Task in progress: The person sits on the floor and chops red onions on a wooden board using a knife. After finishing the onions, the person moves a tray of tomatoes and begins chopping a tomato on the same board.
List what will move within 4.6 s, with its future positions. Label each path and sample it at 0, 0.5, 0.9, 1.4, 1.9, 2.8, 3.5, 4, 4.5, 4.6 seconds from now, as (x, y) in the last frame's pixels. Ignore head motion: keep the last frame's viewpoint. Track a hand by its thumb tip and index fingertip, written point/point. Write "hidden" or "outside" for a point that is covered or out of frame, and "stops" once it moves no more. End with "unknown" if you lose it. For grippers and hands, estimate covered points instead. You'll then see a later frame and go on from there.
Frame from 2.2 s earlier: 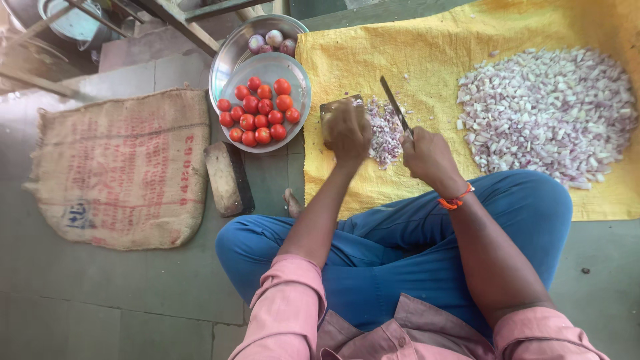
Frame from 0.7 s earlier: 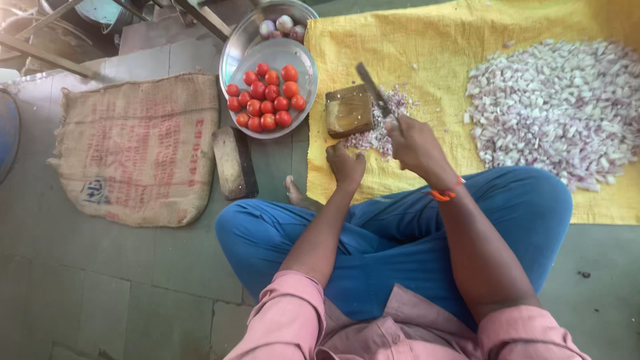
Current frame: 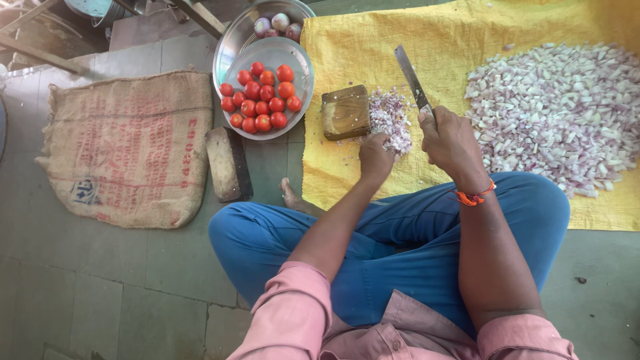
kitchen knife with dark blade and white handle: (415, 85) (410, 93) (376, 96) (359, 104) (362, 101) (357, 104) (356, 106) (358, 111) (356, 111) (361, 103)
small heap of finely chopped red onion: (390, 120) (387, 124) (373, 109) (379, 114) stops
left hand: (391, 148)/(389, 136) (361, 111)/(362, 95) (357, 117)/(352, 96) (354, 108)/(354, 109) (354, 111)/(357, 107) (348, 112)/(351, 108) (348, 115)/(350, 111) stops
right hand: (420, 111)/(428, 133) (416, 117)/(427, 136) (386, 124)/(398, 129) (375, 139)/(379, 130) (377, 136)/(382, 128) (368, 138)/(374, 131) (365, 138)/(370, 135) (364, 146)/(370, 146) (363, 140)/(369, 138) (373, 139)/(379, 141)

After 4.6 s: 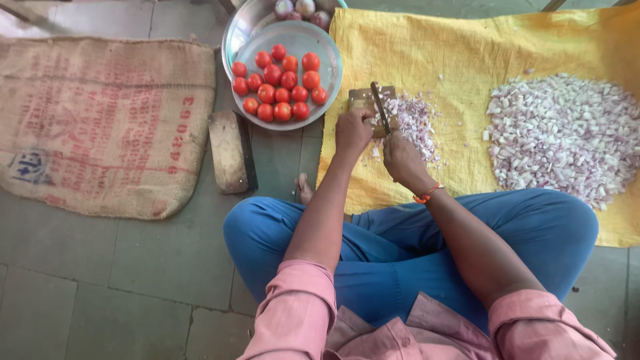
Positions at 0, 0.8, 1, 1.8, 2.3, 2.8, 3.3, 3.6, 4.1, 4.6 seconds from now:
kitchen knife with dark blade and white handle: (381, 110) (408, 105) (427, 93) (392, 111) (387, 116) (392, 115) (401, 105) (406, 115) (397, 127) (445, 95)
left hand: (366, 124)/(371, 117) (391, 120)/(381, 100) (404, 115)/(396, 96) (383, 115)/(387, 110) (383, 115)/(386, 112) (389, 119)/(389, 114) (395, 110)/(396, 109) (392, 109)/(392, 108) (387, 108)/(389, 108) (411, 113)/(374, 91)
right hand: (389, 147)/(394, 150) (415, 134)/(422, 142) (433, 127)/(439, 136) (399, 145)/(404, 150) (393, 143)/(397, 145) (398, 141)/(400, 135) (403, 144)/(408, 141) (406, 149)/(410, 153) (396, 157)/(406, 156) (446, 129)/(448, 142)

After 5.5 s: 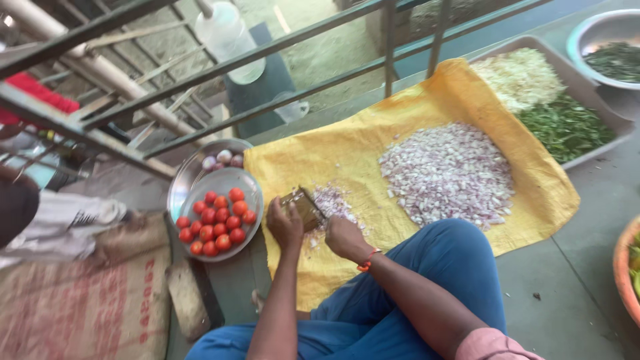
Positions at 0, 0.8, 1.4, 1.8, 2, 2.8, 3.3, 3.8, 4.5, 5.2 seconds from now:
kitchen knife with dark blade and white handle: (315, 208) (316, 193) (313, 202) (300, 210) (299, 217) (300, 212) (306, 219) (307, 217) (313, 222) (328, 194)
left hand: (291, 202)/(278, 196) (294, 188)/(291, 190) (297, 211)/(296, 208) (292, 218)/(292, 211) (295, 218)/(294, 214) (291, 218)/(291, 213) (295, 216)/(295, 215) (298, 215)/(295, 210) (299, 212)/(301, 211) (334, 216)/(313, 195)
right hand: (331, 227)/(336, 228) (328, 217)/(335, 216) (326, 222)/(332, 220) (318, 231)/(326, 229) (318, 239)/(324, 235) (319, 235)/(324, 230) (325, 245)/(329, 237) (320, 240)/(327, 235) (326, 250)/(333, 244) (344, 227)/(348, 220)

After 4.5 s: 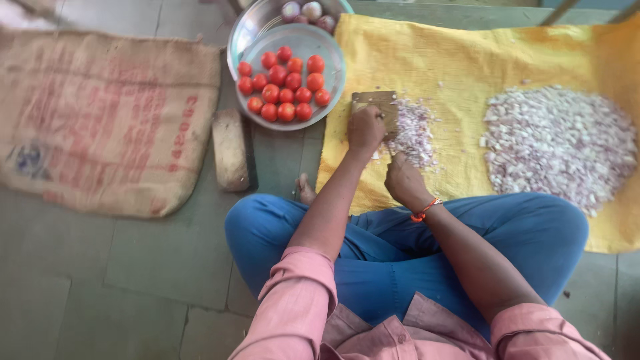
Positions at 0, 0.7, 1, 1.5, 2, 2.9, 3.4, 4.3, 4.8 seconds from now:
kitchen knife with dark blade and white handle: (386, 135) (436, 112) (433, 106) (375, 133) (434, 109) (385, 116) (384, 125) (376, 118) (373, 117)
left hand: (376, 118)/(378, 117) (419, 139)/(406, 106) (421, 158)/(428, 144) (357, 187)/(344, 171) (366, 156)/(370, 151) (373, 124)/(378, 119) (376, 124)/(377, 125) (371, 126)/(374, 125) (369, 125)/(371, 124)
right hand: (387, 168)/(395, 166) (433, 156)/(439, 150) (430, 151)/(436, 149) (383, 173)/(385, 173) (433, 138)/(437, 148) (395, 147)/(402, 148) (394, 158)/(397, 153) (384, 156)/(388, 149) (380, 151)/(385, 146)

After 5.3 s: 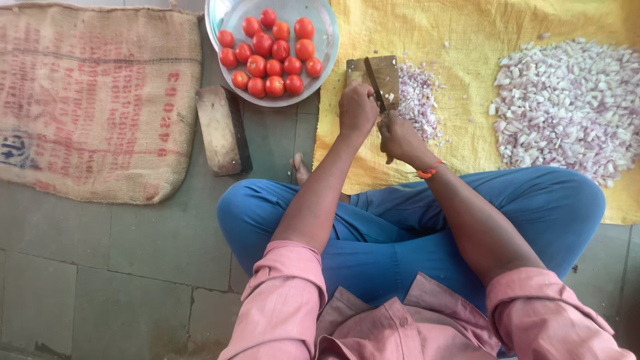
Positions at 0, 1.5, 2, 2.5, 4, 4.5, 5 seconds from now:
kitchen knife with dark blade and white handle: (375, 86) hidden hidden hidden (511, 42) (420, 72) (404, 83)

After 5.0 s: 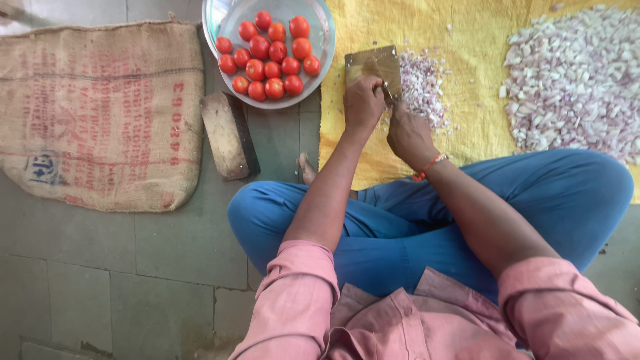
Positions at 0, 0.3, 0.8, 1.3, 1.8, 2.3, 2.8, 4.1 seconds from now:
kitchen knife with dark blade and white handle: (385, 86) (384, 89) (383, 86) (382, 82) (376, 92) (395, 91) (491, 35) (399, 85)
left hand: (379, 91)/(379, 86) (377, 91)/(379, 86) (378, 93)/(380, 89) (378, 93)/(379, 90) (352, 76)/(354, 70) (366, 76)/(361, 72) (364, 116)/(361, 117) (386, 96)/(381, 86)
right hand: (396, 126)/(402, 116) (399, 129)/(406, 120) (396, 128)/(401, 120) (390, 123)/(396, 117) (389, 127)/(397, 125) (400, 126)/(401, 133) (480, 81)/(473, 94) (411, 112)/(414, 130)

